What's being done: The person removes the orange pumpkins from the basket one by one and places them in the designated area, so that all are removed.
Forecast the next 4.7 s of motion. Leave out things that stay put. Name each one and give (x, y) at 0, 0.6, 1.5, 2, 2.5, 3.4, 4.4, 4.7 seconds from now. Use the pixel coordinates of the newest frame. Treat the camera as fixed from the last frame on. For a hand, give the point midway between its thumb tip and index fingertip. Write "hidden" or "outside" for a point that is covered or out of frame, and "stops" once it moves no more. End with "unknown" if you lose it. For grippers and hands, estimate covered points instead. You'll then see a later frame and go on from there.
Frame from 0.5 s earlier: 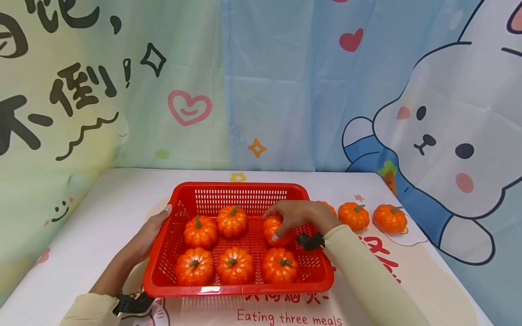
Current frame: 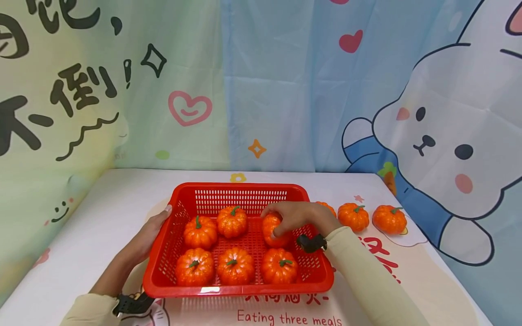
small orange pumpkin: (277, 230) (267, 218) (280, 203) (286, 201) (294, 204) (302, 205) (330, 216) (337, 221)
right hand: (273, 226) (267, 213) (283, 199) (290, 197) (299, 200) (310, 202) (339, 213) (345, 217)

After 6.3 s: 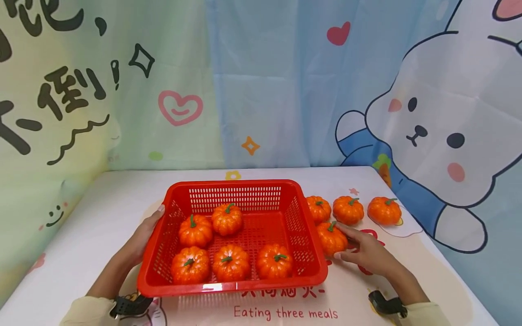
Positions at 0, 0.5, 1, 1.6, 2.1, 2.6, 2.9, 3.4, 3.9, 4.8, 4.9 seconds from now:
right hand: (338, 238) (337, 238) (336, 237) (339, 232) (333, 215) (320, 197) (306, 187) (276, 184) (255, 193) (236, 208) (236, 210)

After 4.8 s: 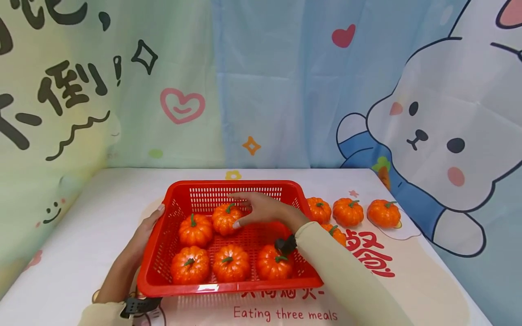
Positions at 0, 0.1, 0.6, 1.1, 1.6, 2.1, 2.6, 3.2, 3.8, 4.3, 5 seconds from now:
small orange pumpkin: (227, 219) (227, 219) (227, 220) (229, 222) (230, 224) (227, 217) (228, 209) (232, 208) (242, 208) (263, 203) (290, 207)
right hand: (237, 208) (236, 210) (233, 213) (236, 216) (238, 216) (236, 210) (239, 202) (244, 203) (255, 203) (276, 199) (303, 203)

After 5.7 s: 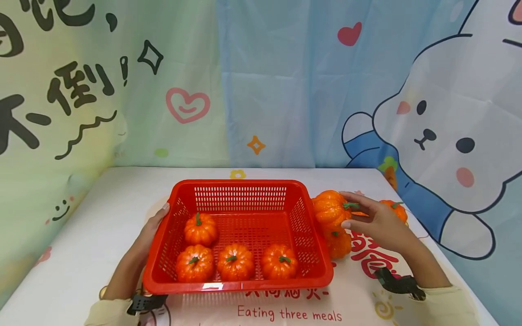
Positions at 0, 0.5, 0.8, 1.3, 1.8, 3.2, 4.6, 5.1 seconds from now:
small orange pumpkin: (331, 209) (356, 219) (366, 227) (376, 233) (376, 242) (369, 241) stops
right hand: (344, 207) (367, 217) (375, 222) (384, 231) (382, 239) (375, 237) (338, 199) (317, 187)

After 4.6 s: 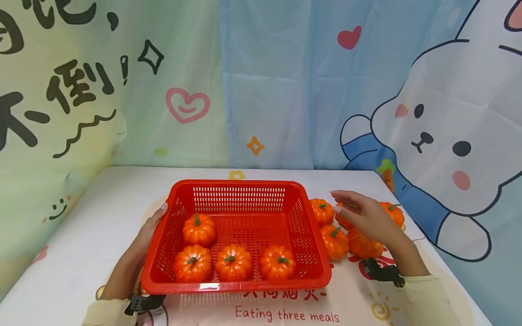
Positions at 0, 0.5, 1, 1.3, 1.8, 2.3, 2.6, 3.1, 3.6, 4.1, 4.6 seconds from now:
small orange pumpkin: (199, 231) (199, 231) (199, 231) (199, 231) (199, 231) (199, 231) (199, 231) (199, 231) (199, 230) (200, 227) (203, 220)
right hand: (337, 201) (316, 189) (287, 193) (271, 195) (245, 195) (218, 204) (213, 214) (208, 220) (208, 226) (211, 222) (215, 214)

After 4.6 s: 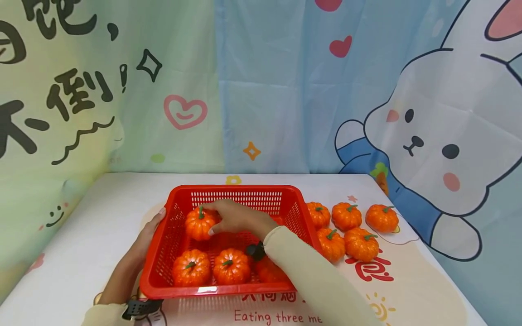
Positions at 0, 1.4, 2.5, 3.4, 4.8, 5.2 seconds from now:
small orange pumpkin: (201, 224) (241, 210) (280, 203) (320, 217) (387, 233) (397, 238)
right hand: (212, 218) (252, 205) (291, 202) (333, 216) (397, 237) (407, 239)

